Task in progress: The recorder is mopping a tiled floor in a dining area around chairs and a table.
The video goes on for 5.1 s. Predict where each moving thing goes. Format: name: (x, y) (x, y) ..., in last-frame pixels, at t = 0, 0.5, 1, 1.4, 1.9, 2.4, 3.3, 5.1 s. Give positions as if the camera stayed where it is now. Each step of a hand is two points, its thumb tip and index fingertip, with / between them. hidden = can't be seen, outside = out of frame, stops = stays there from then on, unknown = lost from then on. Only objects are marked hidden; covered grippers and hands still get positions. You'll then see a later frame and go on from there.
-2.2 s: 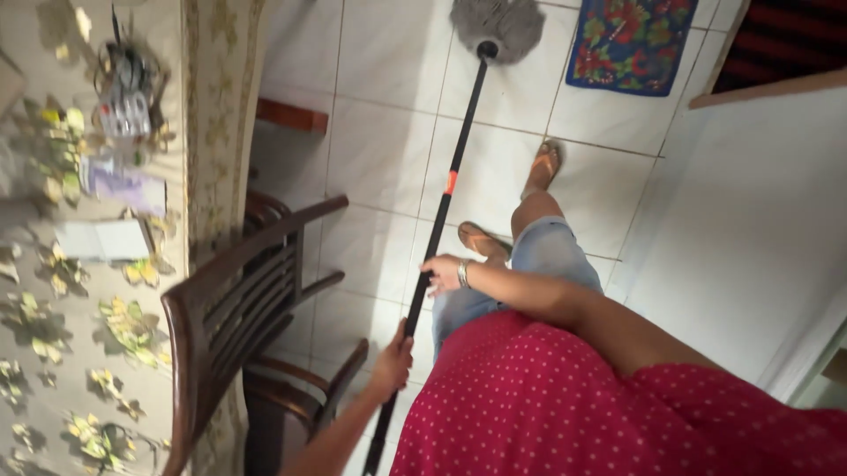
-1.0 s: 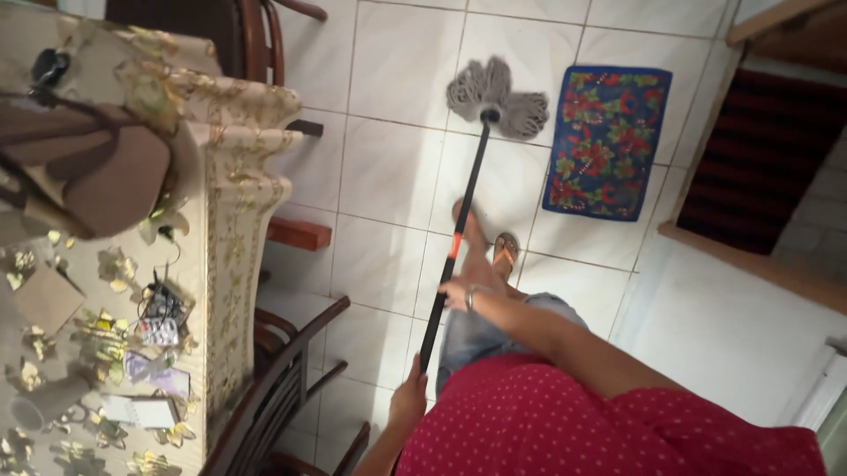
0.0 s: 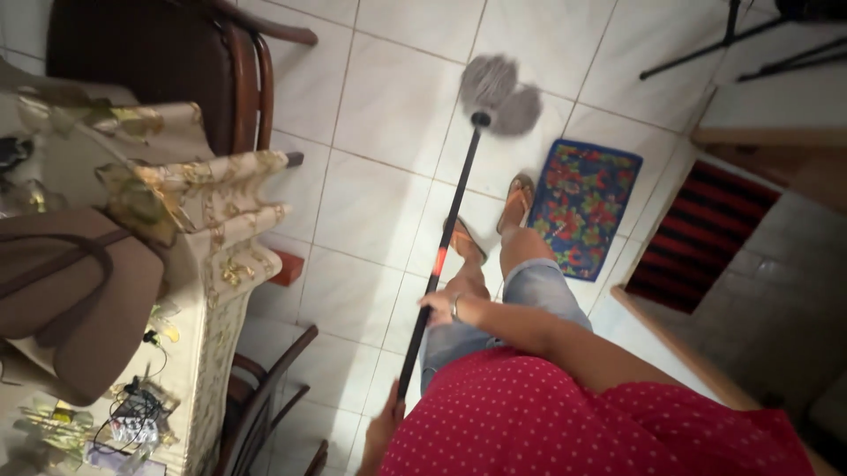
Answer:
grey string mop with black handle: (439, 260) (540, 54) (521, 74) (505, 73) outside outside (495, 37) outside
left hand: (406, 394)/(394, 370) (502, 177)/(494, 153) (484, 197)/(471, 178) (467, 183)/(456, 165) (494, 20)/(488, 12) (468, 112)/(454, 98) (468, 134)/(452, 123) outside
right hand: (418, 297)/(420, 301) (497, 151)/(496, 149) (476, 160)/(474, 162) (470, 123)/(477, 127) (491, 43)/(491, 45) (484, 74)/(478, 60) (461, 131)/(456, 142) outside

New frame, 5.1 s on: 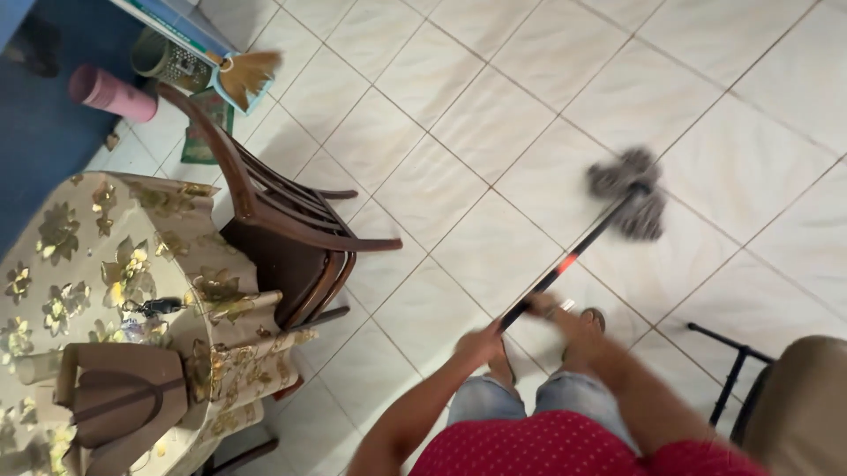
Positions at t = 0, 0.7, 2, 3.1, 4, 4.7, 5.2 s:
grey string mop with black handle: (566, 263) (521, 302) (617, 191) (639, 112) outside outside outside
left hand: (502, 335)/(502, 315) (403, 424)/(402, 393) (476, 273)/(482, 247) (481, 131)/(494, 113) (674, 74)/(691, 55) (763, 45)/(783, 29) outside
right hand: (519, 304)/(518, 299) (465, 339)/(461, 335) (595, 224)/(554, 245) (546, 134)/(535, 146) (714, 94)/(692, 102) (739, 79)/(737, 84) outside

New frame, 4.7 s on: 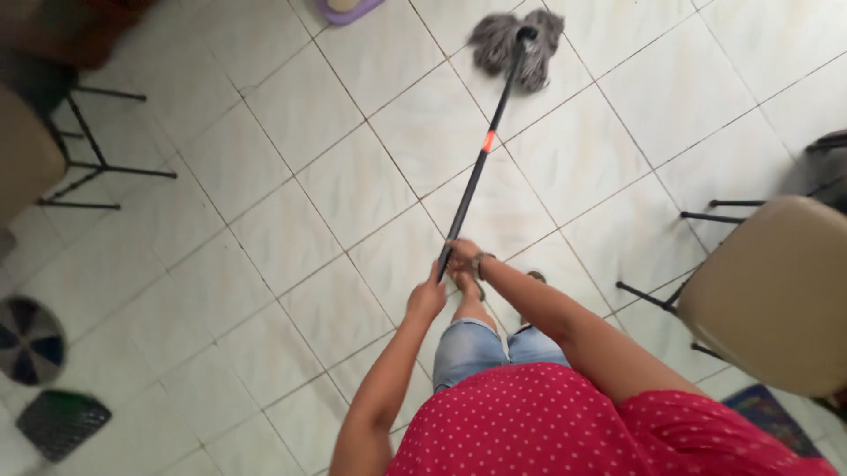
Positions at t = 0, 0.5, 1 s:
grey string mop with black handle: (488, 141) (449, 108) (446, 88)
left hand: (445, 284)/(434, 258) (342, 257)/(351, 237) (328, 213)/(324, 188)
right hand: (446, 248)/(448, 246) (394, 183)/(394, 186) (398, 131)/(398, 137)

